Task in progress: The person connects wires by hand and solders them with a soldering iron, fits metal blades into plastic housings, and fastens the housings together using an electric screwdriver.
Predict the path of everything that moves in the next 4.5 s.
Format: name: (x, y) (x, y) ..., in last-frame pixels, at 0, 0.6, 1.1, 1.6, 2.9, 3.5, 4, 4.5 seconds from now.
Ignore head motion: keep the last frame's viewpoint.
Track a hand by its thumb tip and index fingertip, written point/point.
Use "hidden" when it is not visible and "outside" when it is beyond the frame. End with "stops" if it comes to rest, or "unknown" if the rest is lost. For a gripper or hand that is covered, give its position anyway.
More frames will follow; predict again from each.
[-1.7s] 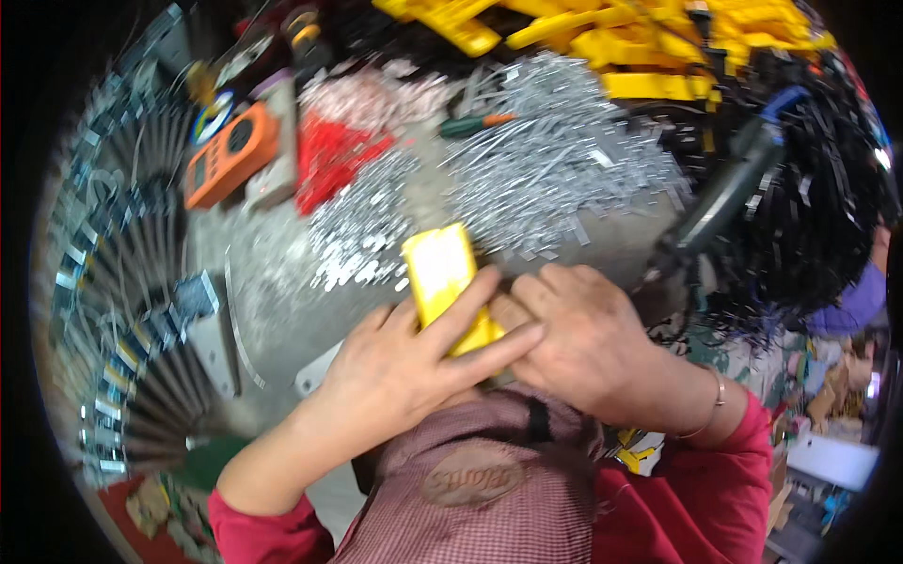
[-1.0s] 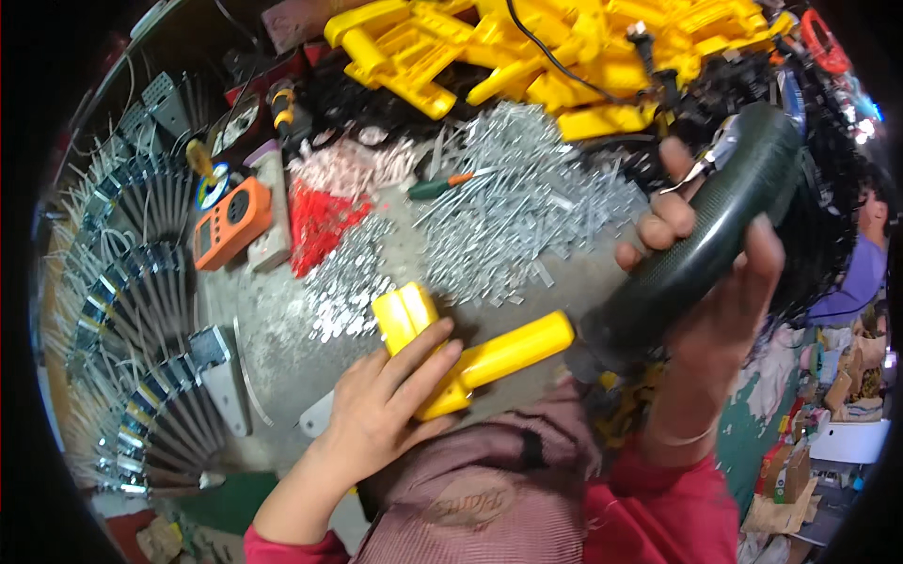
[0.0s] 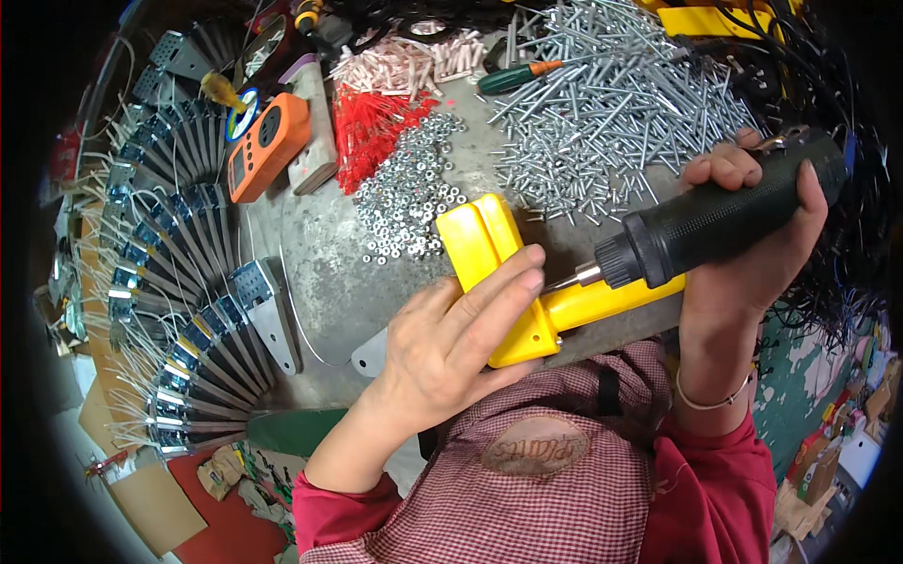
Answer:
yellow T-shaped plastic housing: (522, 299) (541, 287) (541, 288) (533, 296) (526, 303) (518, 301) (518, 301) (524, 294)
perforated metal blade: (371, 354) (445, 340) (420, 348) (433, 344) (428, 349) (433, 350) (433, 350) (415, 336)
dark electric screwdriver: (713, 219) (724, 216) (728, 215) (724, 227) (752, 296) (754, 296) (748, 283) (753, 277)
left hand: (522, 364)/(533, 271) (388, 272)/(385, 262) (466, 333)/(449, 334) (463, 337)/(451, 332) (508, 373)/(466, 300) (425, 316)/(388, 268) (381, 276)/(375, 267) (481, 372)/(464, 374)
right hand: (811, 171)/(754, 136) (808, 180)/(760, 131) (807, 185)/(766, 147) (811, 182)/(762, 154) (850, 279)/(817, 217) (839, 286)/(808, 219) (837, 270)/(804, 208) (843, 266)/(808, 213)

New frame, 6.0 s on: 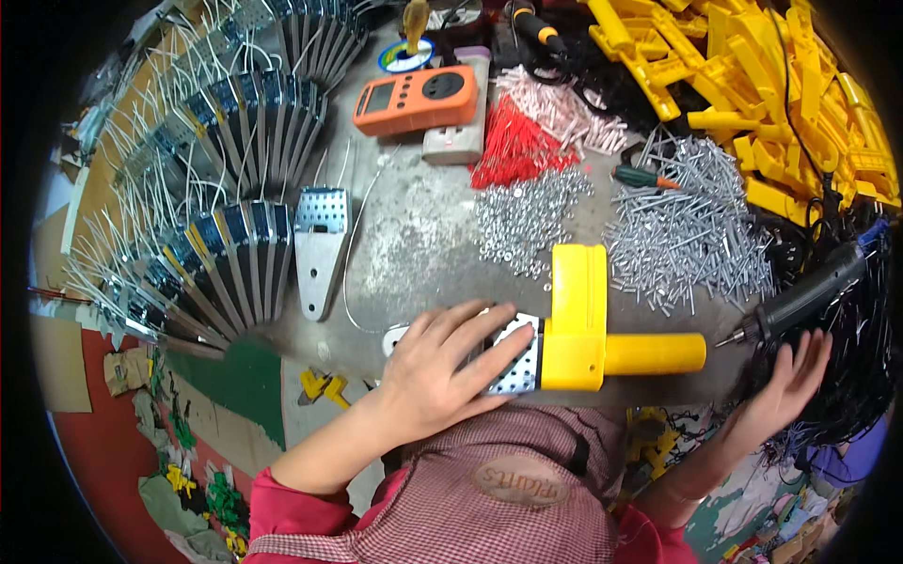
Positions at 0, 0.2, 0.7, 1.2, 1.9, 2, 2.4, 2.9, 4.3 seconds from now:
yellow T-shaped plastic housing: (586, 338) (636, 388) (536, 314) (539, 308) (577, 323) stops
perforated metal blade: (473, 350) (504, 383) (466, 302) (468, 296) (454, 297) stops
black power cord: hidden hidden hidden hidden (794, 196) (846, 217) (751, 311) (754, 268) (756, 272)
left hand: (508, 399)/(529, 331) (498, 397)/(504, 308) (465, 337)/(475, 267) (460, 328)/(461, 255) (630, 509)/(657, 447) (604, 477)/(623, 444) (586, 426)/(590, 402) (556, 134)/(558, 126) (612, 327)/(625, 319)
right hand: (804, 350)/(833, 337) (708, 388)/(735, 355) (872, 324)/(878, 317) unknown

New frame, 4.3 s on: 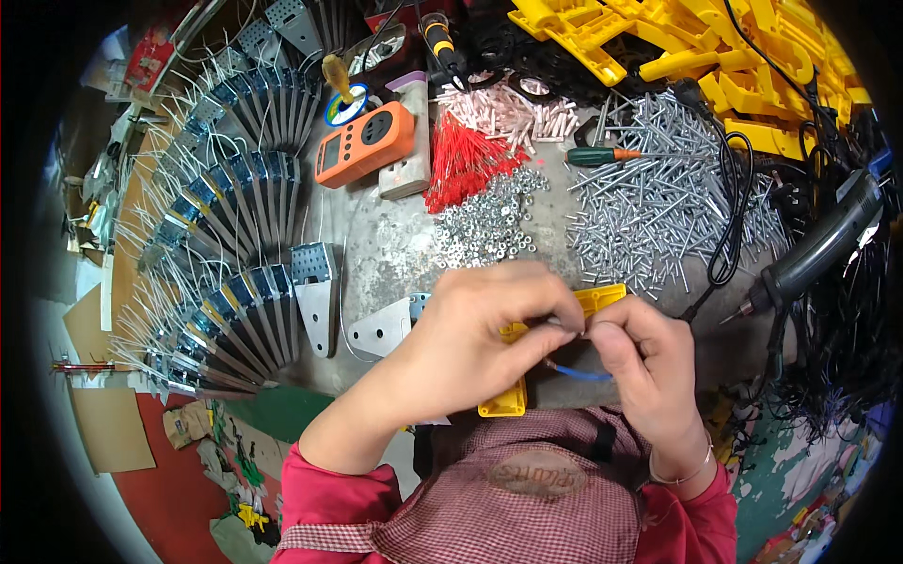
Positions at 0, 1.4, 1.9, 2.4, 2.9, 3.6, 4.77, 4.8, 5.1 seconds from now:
black power cord: (724, 240) (711, 259) (709, 262) (709, 264) (709, 265) (714, 261) (693, 265) stops
white insulating sleeve: hidden hidden (544, 324) (542, 332) (534, 340) (539, 356) hidden hidden hidden
left hand: (558, 337)/(566, 327) (553, 332)/(562, 315) (551, 336)/(544, 312) (552, 349)/(544, 324) (548, 359)/(546, 350) (560, 364)/(539, 301) (528, 376)/(524, 362) (526, 378)/(521, 362) (518, 391)/(511, 372)
right hand: (584, 337)/(589, 325) (580, 332)/(588, 338) (585, 339)/(588, 332) (584, 349)/(590, 344) (576, 356)/(584, 357) (588, 377)/(597, 363) (574, 362)/(582, 363) (572, 363)/(577, 364) (555, 391)/(562, 385)

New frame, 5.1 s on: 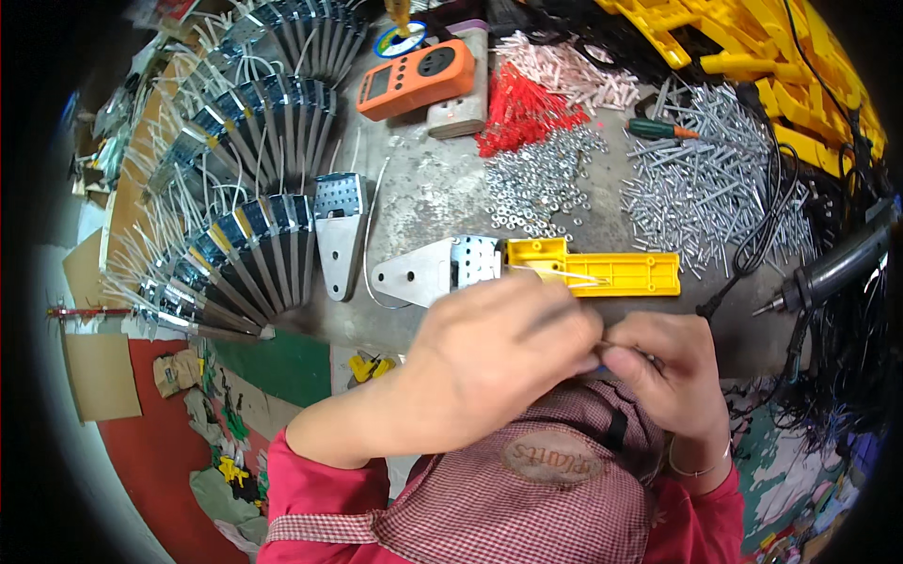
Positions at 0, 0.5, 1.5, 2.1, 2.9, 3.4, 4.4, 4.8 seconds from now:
red indicator light wire: hidden hidden hidden (590, 284) (593, 292) (594, 296) (573, 296) (590, 308)
left hand: (568, 351)/(569, 326) (535, 390)/(507, 386) (474, 183)/(468, 171) (572, 305)/(559, 275) (555, 296)/(552, 289) (567, 310)/(569, 298) (553, 308)/(557, 293) (558, 317)/(563, 304)
right hand: (605, 355)/(611, 351) (616, 375)/(617, 362) (654, 296)/(627, 285) (630, 278)/(635, 279) (607, 338)/(603, 320) (611, 312)/(617, 302) (593, 308)/(596, 294) (602, 300)/(608, 302)

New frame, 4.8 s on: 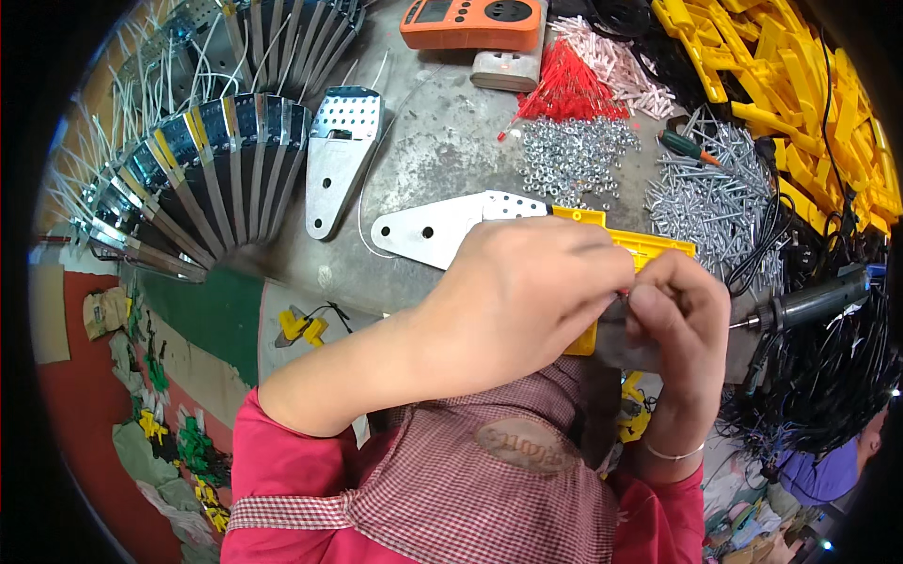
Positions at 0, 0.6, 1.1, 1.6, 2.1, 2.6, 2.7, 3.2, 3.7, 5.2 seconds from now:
black power cord: (755, 254) (746, 261) (741, 268) (746, 270) (754, 263) (754, 263) (754, 263) (754, 263) (752, 267) (751, 260)
red indicator light wire: (624, 290) hidden hidden (592, 299) (552, 281) stops
left hand: (594, 294)/(607, 282) (577, 307)/(593, 302) (569, 314)/(587, 303) (574, 302)/(600, 284) (597, 254)/(609, 238) (600, 259)/(601, 249) (596, 263)/(601, 251) (590, 261)/(603, 248) (593, 285)/(596, 270) (592, 292)/(607, 282)
right hand: (634, 284)/(636, 288) (610, 332)/(610, 322) (607, 310)/(612, 306) (601, 346)/(616, 325) (620, 294)/(634, 286) (641, 268)/(647, 255) (636, 271)/(644, 262) (632, 322)/(650, 301) (632, 290)/(630, 280) (618, 289)/(626, 287)

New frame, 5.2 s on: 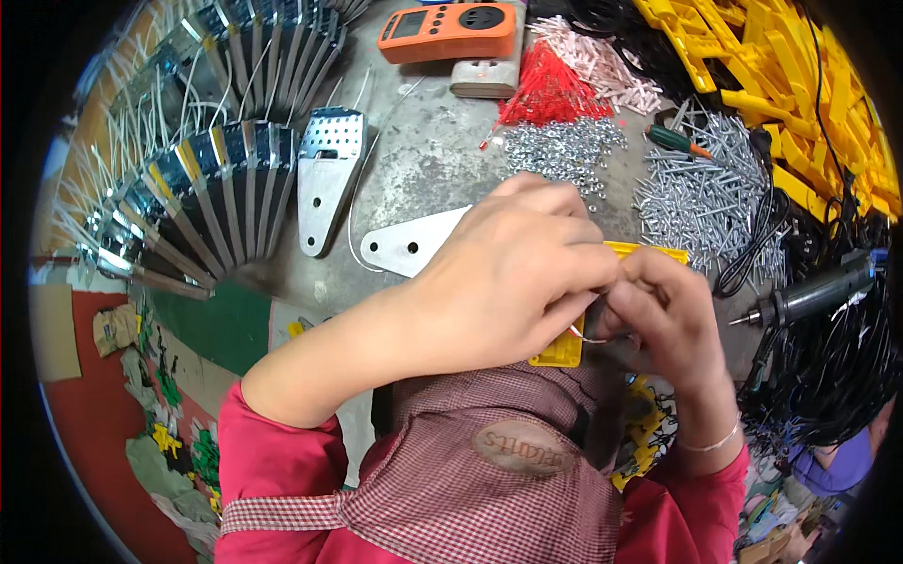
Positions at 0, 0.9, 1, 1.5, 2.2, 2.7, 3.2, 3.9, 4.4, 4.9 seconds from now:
yellow T-shaped plastic housing: (590, 282) (572, 278) (570, 278) (584, 278) stops
black and orange soldering iron: hidden hidden hidden outside (804, 115) (772, 282) (768, 276) (785, 311) (763, 307) (764, 305)
thin solder wire: (354, 197) (345, 205) (341, 213) (353, 226) (400, 118) (444, 170) (447, 154) (449, 179) (461, 175) hidden
left hand: (575, 298)/(588, 288) (360, 296)/(364, 271) (362, 300)/(364, 277) (370, 306)/(366, 283) (475, 281)/(500, 268) (547, 286)/(580, 282) (549, 281)/(588, 279) (525, 294)/(558, 275) (542, 309)/(567, 290) (501, 258)/(526, 241)
right hand: (603, 294)/(612, 291) (665, 283)/(661, 279) (661, 283)/(657, 281) (687, 189)/(693, 174) (830, 119)/(830, 74) (839, 247)/(810, 244) (835, 240)/(803, 240) (861, 286)/(829, 277) (842, 269)/(808, 273) (840, 270)/(807, 272)

